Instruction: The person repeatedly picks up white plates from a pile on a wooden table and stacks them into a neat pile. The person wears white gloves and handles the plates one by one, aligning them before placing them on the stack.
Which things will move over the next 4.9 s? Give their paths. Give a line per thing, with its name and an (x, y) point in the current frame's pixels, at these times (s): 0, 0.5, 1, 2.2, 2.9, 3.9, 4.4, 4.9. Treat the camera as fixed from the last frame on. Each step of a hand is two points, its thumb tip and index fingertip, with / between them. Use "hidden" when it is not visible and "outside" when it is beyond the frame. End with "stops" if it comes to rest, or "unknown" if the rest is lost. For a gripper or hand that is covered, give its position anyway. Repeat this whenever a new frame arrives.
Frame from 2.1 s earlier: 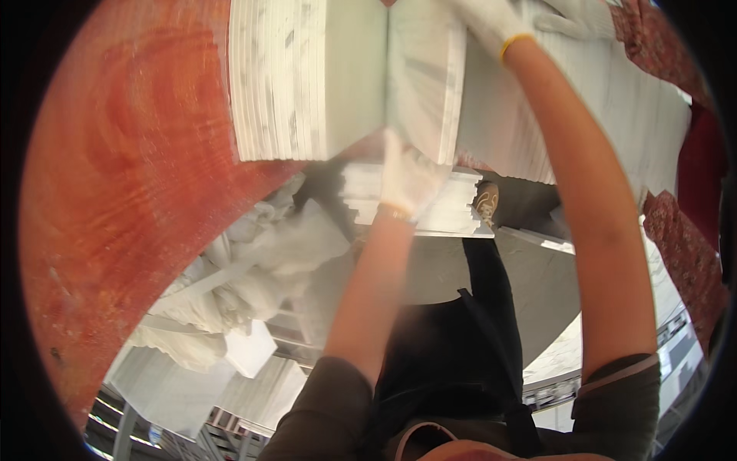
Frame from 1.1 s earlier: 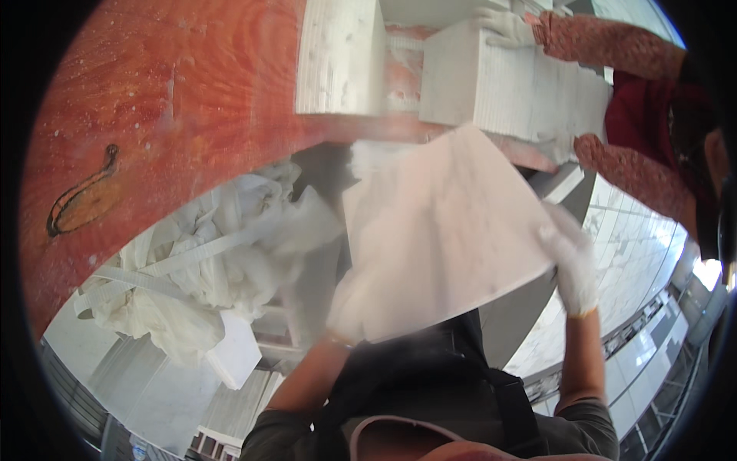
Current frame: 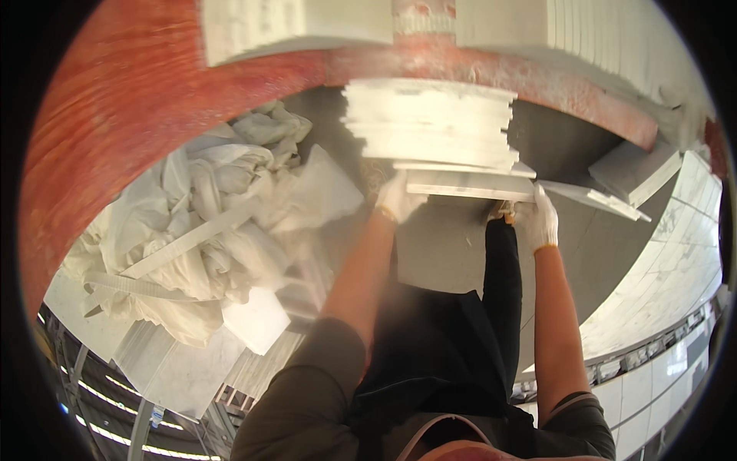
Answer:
bunch of white marble tiles: hidden outside outside outside outside outside (474, 49) (464, 355)
left hand: (402, 169)/(413, 173) (307, 70)/(344, 69) (321, 29)/(355, 43) (313, 39)/(365, 40) (277, 51)/(324, 53) (387, 21)/(418, 2) (351, 174)/(400, 143) (368, 319)/(396, 318)
right hand: (532, 189)/(524, 187) outside outside outside unknown

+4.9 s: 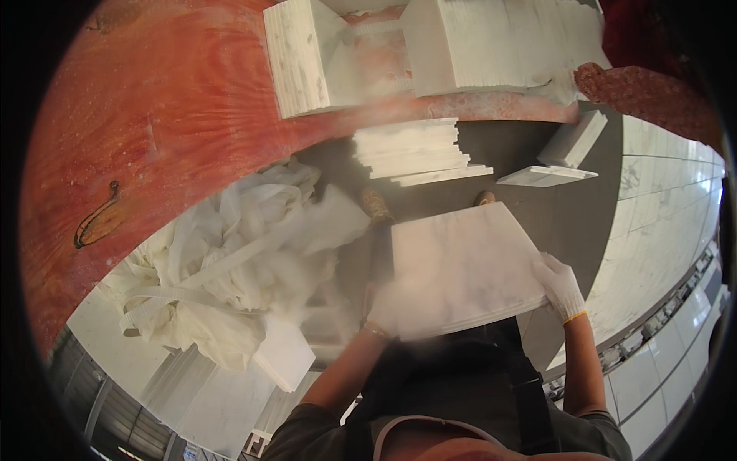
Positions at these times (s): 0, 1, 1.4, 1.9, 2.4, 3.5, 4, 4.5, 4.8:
bunch of white marble tiles: (466, 271) (441, 201) (441, 178) stops
bunch of white marble tiles: hidden hidden (339, 58) (337, 58) (351, 57) (373, 60) (401, 68) (450, 259) (454, 250)
left hand: (396, 281)/(415, 277) (384, 203)/(394, 202) (374, 185)/(384, 188) (326, 98)/(337, 98) (347, 102)/(348, 102) (351, 102)/(364, 95) (371, 123)/(385, 110) (374, 277)/(388, 274) (413, 248)/(417, 251)
right hand: (536, 259)/(535, 253) (481, 190)/(480, 193) (471, 166)/(471, 163) (302, 11)/outside (330, 4)/outside outside/(331, 0) (377, 4)/outside (539, 260)/(543, 237) (517, 253)/(515, 245)

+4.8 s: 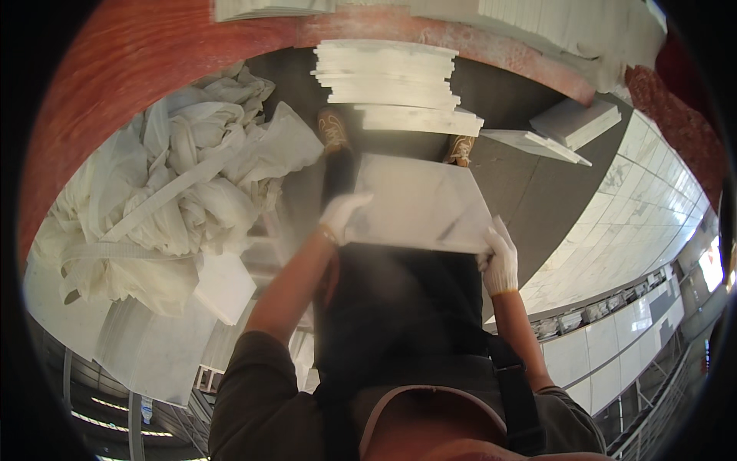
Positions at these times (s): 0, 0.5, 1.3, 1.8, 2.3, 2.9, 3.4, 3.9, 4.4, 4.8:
bunch of white marble tiles: (417, 205) (418, 155) (426, 133) (426, 133) (426, 133) (426, 133) (426, 133) hidden hidden hidden
bunch of white marble tiles: hidden hidden outside outside outside (433, 260) (422, 172) (429, 141) stops
left hand: (368, 196)/(373, 199) (375, 139)/(376, 140) (257, 5)/(292, 17) (300, 0)/(324, 5) (326, 25)/(348, 19) (336, 264)/(348, 267) (380, 164)/(380, 171) (363, 141)/(371, 149) (253, 3)/(288, 7) (284, 3)/outside
right hand: (492, 233)/(490, 219) (472, 149)/(468, 146) outside unknown

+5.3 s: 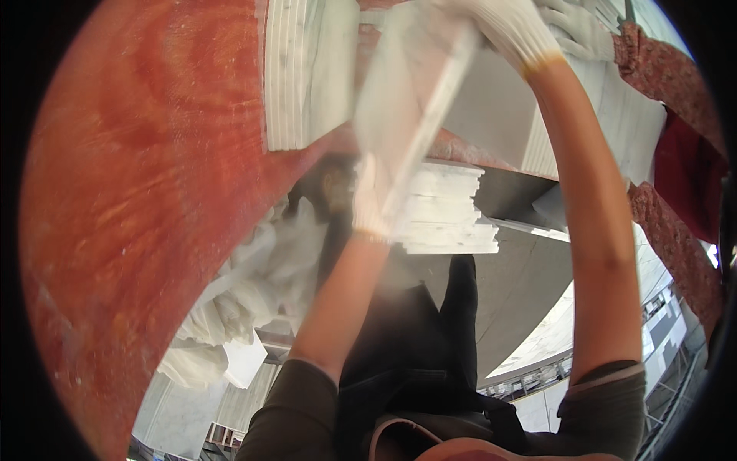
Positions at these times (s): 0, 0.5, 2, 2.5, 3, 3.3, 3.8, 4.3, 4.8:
bunch of white marble tiles: (412, 115) (461, 358) (450, 254) (450, 254) (450, 254) (450, 254) (450, 254) (450, 254) hidden
bunch of white marble tiles: (326, 69) (326, 69) (326, 69) (288, 49) (361, 71) (452, 232) (467, 345) (439, 278) (440, 264)
left hand: (369, 160)/(392, 151) (388, 379)/(391, 371) (299, 163)/(323, 150) (309, 123)/(337, 122) (353, 127)/(370, 119) (361, 276)/(381, 261) (411, 342)/(414, 354) (405, 265)/(400, 268) (382, 253)/(393, 258)
right hand: (447, 11)/(452, 8) (552, 376)/(549, 353) (393, 29)/(398, 7) outside outside (566, 214)/(572, 171) (526, 355)/(521, 345) (483, 282)/(484, 276) (479, 270)/(480, 261)

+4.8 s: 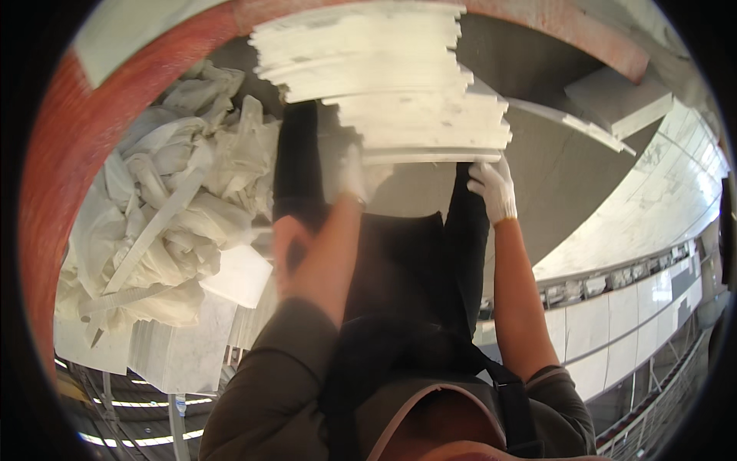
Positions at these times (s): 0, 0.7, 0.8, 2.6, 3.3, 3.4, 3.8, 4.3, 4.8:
bunch of white marble tiles: (132, 32) hidden hidden (450, 280) (436, 181) (440, 159) stops
left hand: (352, 144)/(373, 149) (111, 67)/(182, 19) (110, 69)/(181, 19) (375, 217)/(380, 219) (362, 143)/(375, 145) (353, 150)/(377, 154) (353, 89)/(382, 82) outside outside

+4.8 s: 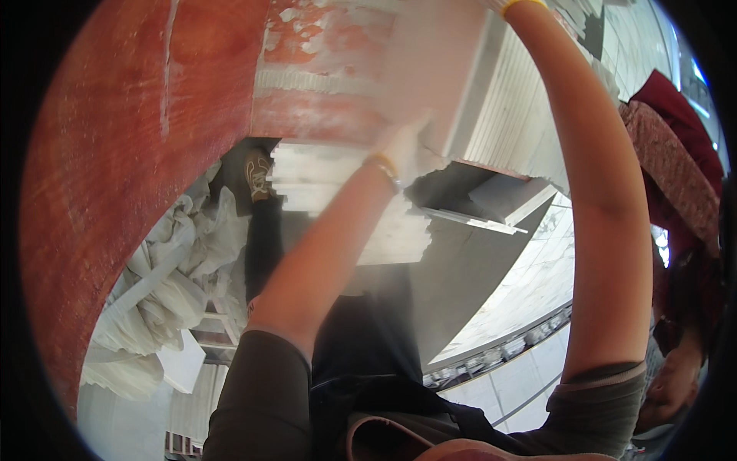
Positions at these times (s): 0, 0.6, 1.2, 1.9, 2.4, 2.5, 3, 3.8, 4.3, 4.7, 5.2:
single white marble tile: (435, 71) (348, 41) (260, 35) (235, 28) stops
bunch of white marble tiles: (489, 92) (489, 92) (489, 92) (489, 92) (489, 92) (489, 92) (452, 70) (441, 66) (385, 70) (302, 41) (246, 7)
left hand: (426, 109)/(437, 117) (351, 48)/(340, 42) (224, 45)/(217, 33) (221, 39)/(199, 33) (339, 133)/(325, 113) (384, 139)/(389, 145) (437, 110)/(447, 116) (400, 101)/(432, 96) (377, 144)/(367, 114) (282, 98)/(307, 77) (237, 135)/(272, 110)
right hand: outside (498, 67)/(521, 38) (491, 66)/(520, 37) (495, 67)/(519, 40) (516, 41)/(532, 18) (514, 16)/(524, 11) outside outside outside outside outside

